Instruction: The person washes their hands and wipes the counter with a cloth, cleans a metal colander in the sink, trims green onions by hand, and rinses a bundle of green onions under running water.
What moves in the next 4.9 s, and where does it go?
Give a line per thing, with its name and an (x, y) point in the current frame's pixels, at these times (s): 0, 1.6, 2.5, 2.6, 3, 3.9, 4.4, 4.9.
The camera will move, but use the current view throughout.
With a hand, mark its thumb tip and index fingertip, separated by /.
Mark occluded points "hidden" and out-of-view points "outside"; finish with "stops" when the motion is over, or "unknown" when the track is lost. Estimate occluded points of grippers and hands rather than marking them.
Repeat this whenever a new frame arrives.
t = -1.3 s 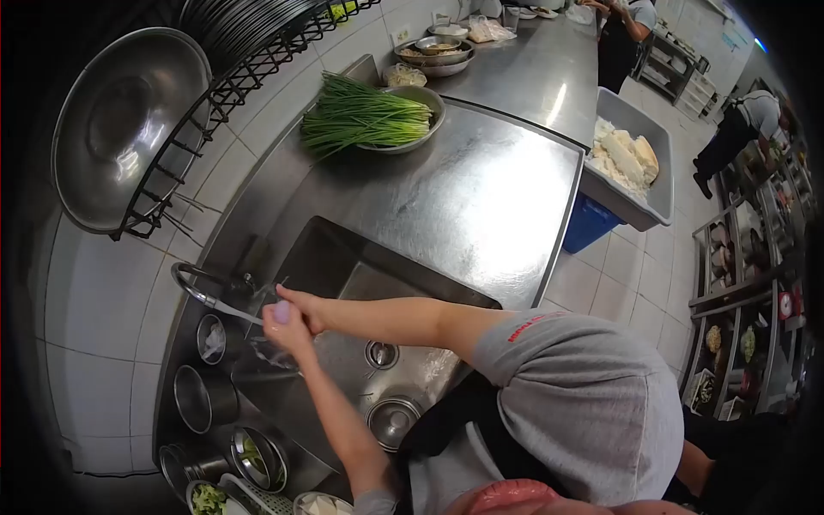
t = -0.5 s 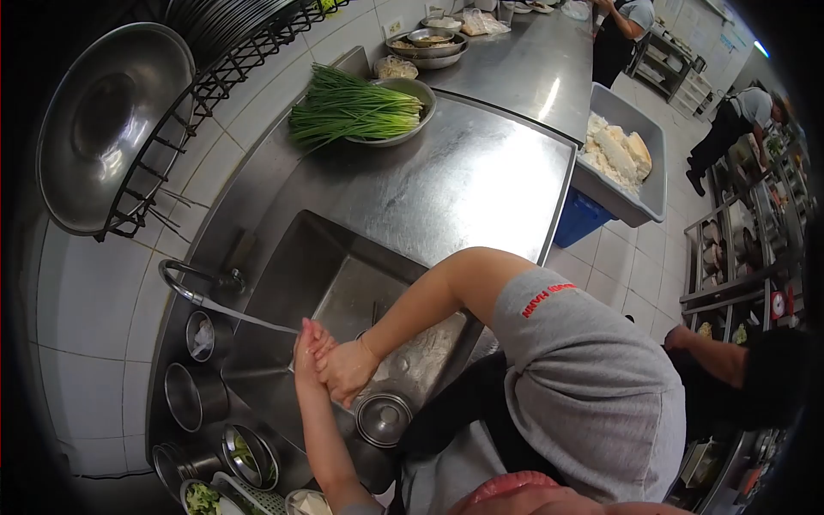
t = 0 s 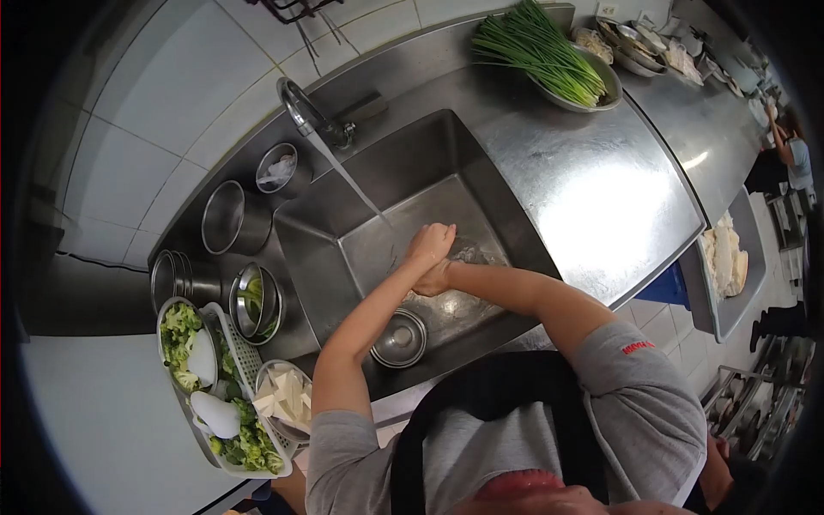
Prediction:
pink cloth: hidden (589, 285) (685, 296) (713, 279) (723, 227) (711, 185) stops
left hand: (456, 225)/(446, 242) (442, 233)/(439, 219) (687, 264)/(686, 262) (706, 239)/(707, 229) (716, 213)/(717, 209) (739, 176)/(731, 172) (741, 298)/(751, 342) (494, 293)/(469, 281)
right hand: (409, 286)/(406, 281) (606, 302)/(610, 292) (716, 300)/(705, 295) (739, 287)/(728, 281) (746, 219)/(743, 204) (723, 169)/(719, 155) unknown

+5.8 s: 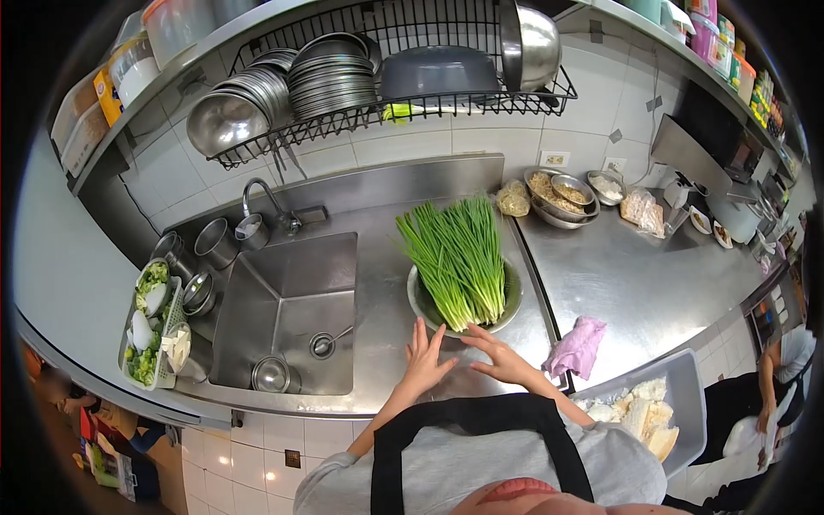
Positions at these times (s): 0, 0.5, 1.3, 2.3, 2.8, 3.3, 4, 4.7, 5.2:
pink cloth: (577, 348) (577, 348) (577, 348) (577, 348) (577, 348) (577, 348) (577, 348) (584, 356) (552, 376)
metal colander: (463, 295) (463, 295) (463, 295) (463, 295) (463, 295) (463, 295) (463, 295) (467, 302) (341, 292)
large bundle of green onions: (456, 261) (456, 261) (456, 261) (456, 261) (464, 272) (602, 236) (578, 277) stops
left hand: (456, 362)/(442, 325) (443, 370)/(427, 335) (392, 380)/(370, 357) (456, 322)/(438, 302) (469, 272)/(466, 276) (613, 232)/(603, 233) (543, 266)/(529, 240) (435, 308)/(412, 295) (322, 338)/(309, 327)
right hand: (472, 365)/(466, 338) (466, 91)/(454, 62) (456, 43)/(450, 14) (516, 306)/(523, 291) (480, 275)/(474, 281) (615, 239)/(597, 236) (606, 288)/(617, 291) (595, 362)/(592, 349) (490, 281)/(485, 269)

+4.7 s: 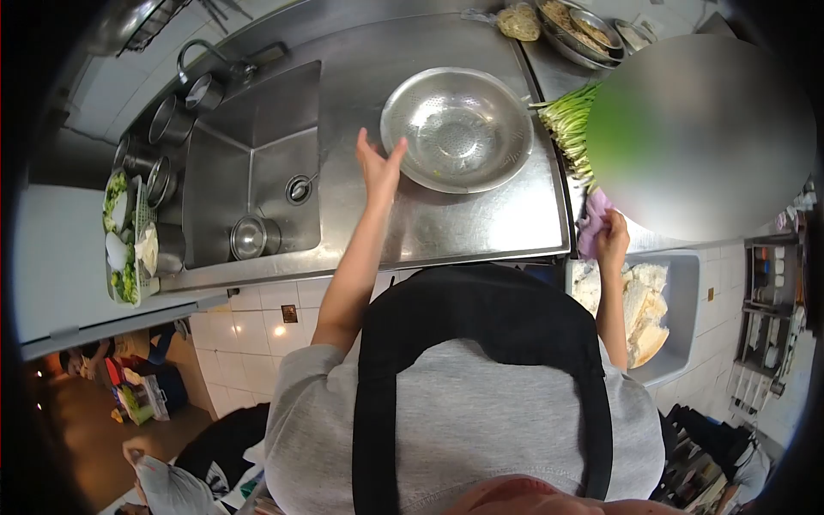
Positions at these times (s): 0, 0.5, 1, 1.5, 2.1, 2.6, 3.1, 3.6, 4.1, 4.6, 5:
metal colander: (456, 130) (300, 131) (221, 161) (261, 155) (247, 120) (237, 157) (291, 136) (219, 149) (185, 159) (216, 136) (246, 178)
left hand: (409, 138)/(380, 123) (277, 190)/(264, 180) (204, 203)/(197, 198) (220, 189)/(222, 181) (206, 150)/(201, 132) (191, 178)/(186, 165) (237, 147)/(246, 140) (181, 154)/(183, 136) (149, 184)/(148, 163) (171, 166)/(169, 143) (199, 220)/(186, 204)
right hand: (605, 231)/(604, 215) (484, 106)/(476, 90) (251, 73)/(256, 63) (230, 129)/(234, 130) (236, 174)/(233, 153) (241, 140)/(240, 140) (269, 94)/(283, 89) (251, 79)/(255, 71) (242, 67)/(245, 55) (249, 126)/(226, 102) (252, 143)/(225, 147)

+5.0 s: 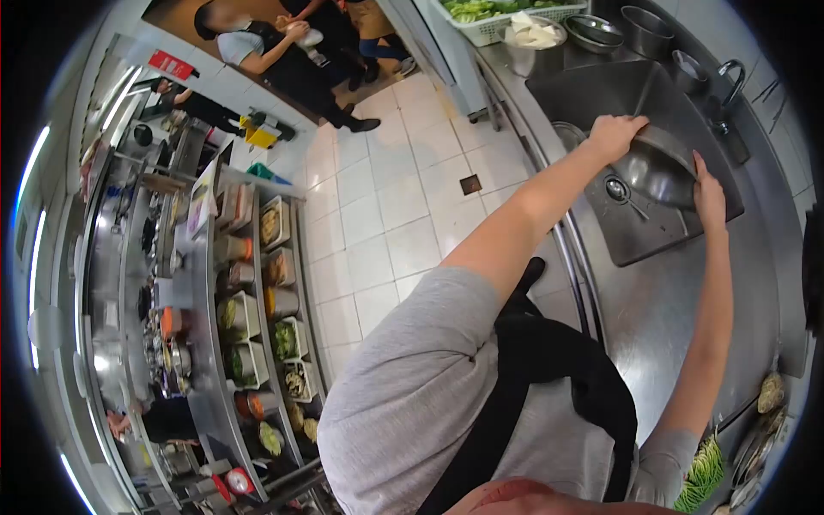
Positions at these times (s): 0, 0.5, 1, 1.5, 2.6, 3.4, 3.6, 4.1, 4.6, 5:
pink cloth: (635, 498) (635, 498) (635, 498) (635, 498) (640, 490) outside stops
metal colander: (659, 167) (664, 134) (676, 154) (744, 285) (747, 343) stops
small handful of green onions: hidden hidden hidden hidden hidden hidden (655, 514) (724, 370) (721, 321) (697, 266)
left hand: (630, 128)/(646, 111) (622, 124)/(644, 103) (657, 105)/(670, 101) (653, 226)/(663, 198) (687, 399)/(701, 393) (683, 366)/(697, 359) (678, 366)/(691, 361) (716, 378)/(715, 381) (694, 337)/(709, 307) (685, 281)/(688, 272)
right hand: (701, 183)/(694, 149) (708, 170)/(707, 134) (718, 178)/(724, 155) (738, 340)/(740, 337) (634, 502)/(646, 501) (657, 494)/(658, 494) (655, 490)/(656, 491) (693, 413)/(700, 412) (696, 364)/(685, 362) (674, 312)/(661, 316)

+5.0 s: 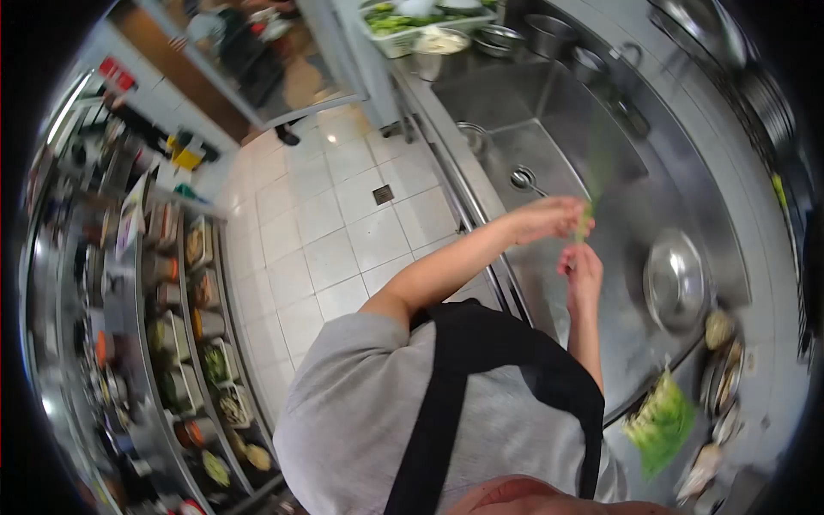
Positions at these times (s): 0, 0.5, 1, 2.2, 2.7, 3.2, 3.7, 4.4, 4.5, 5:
small handful of green onions: (591, 200) (534, 141) (629, 219) (622, 241) (622, 240) (593, 200) (625, 239) (614, 244) (616, 249) (642, 269)
left hand: (580, 209)/(585, 209) (531, 172)/(539, 181) (620, 245)/(625, 253) (620, 267)/(614, 266) (620, 262)/(618, 262) (602, 214)/(600, 216) (627, 264)/(625, 261) (613, 256)/(611, 262) (617, 262)/(618, 267) (645, 296)/(643, 299)
right hand: (579, 245)/(567, 252) (646, 362)/(636, 366) (650, 428)/(641, 435) (612, 277)/(609, 281) (621, 278)/(617, 280) (619, 294)/(618, 298) (614, 306)/(610, 308) (648, 429)/(642, 439) (642, 426)/(637, 434) (653, 353)/(649, 350)

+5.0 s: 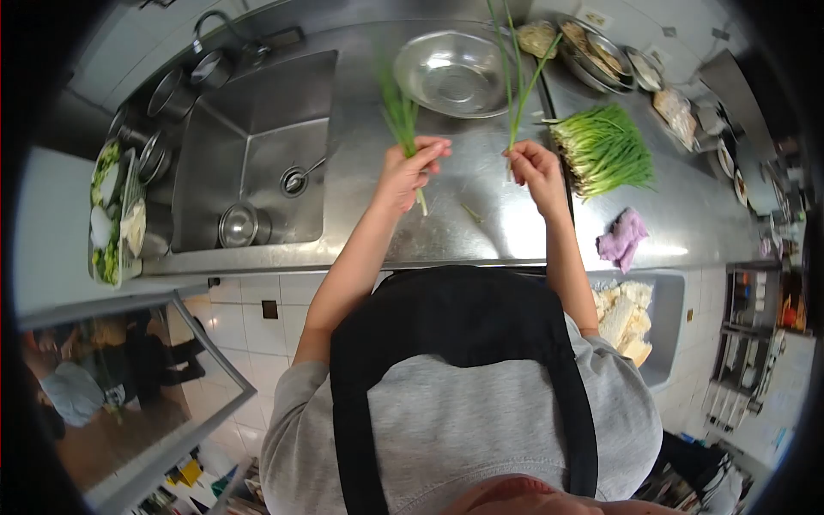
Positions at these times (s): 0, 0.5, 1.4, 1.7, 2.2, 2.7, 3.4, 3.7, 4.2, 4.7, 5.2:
small handful of green onions: (406, 131) (409, 121) (377, 130) (436, 119) (334, 131) (368, 132) (366, 129) (345, 133) (320, 143) (419, 127) (429, 135)
left hand: (437, 142)/(443, 142) (427, 137)/(434, 143) (422, 145)/(426, 142) (462, 145)/(460, 137) (376, 136)/(374, 133) (404, 150)/(405, 137) (407, 149)/(402, 141) (388, 143)/(385, 141) (358, 141)/(354, 140) (449, 141)/(449, 132) (467, 154)/(469, 150)
right hand: (513, 153)/(507, 156) (458, 169)/(458, 173) (585, 149)/(584, 151) (476, 163)/(476, 165) (469, 181)/(468, 183) (425, 170)/(426, 165) (428, 159)/(431, 163) (444, 158)/(445, 161) (484, 164)/(484, 169) (485, 189)/(480, 188) (515, 191)/(510, 190)

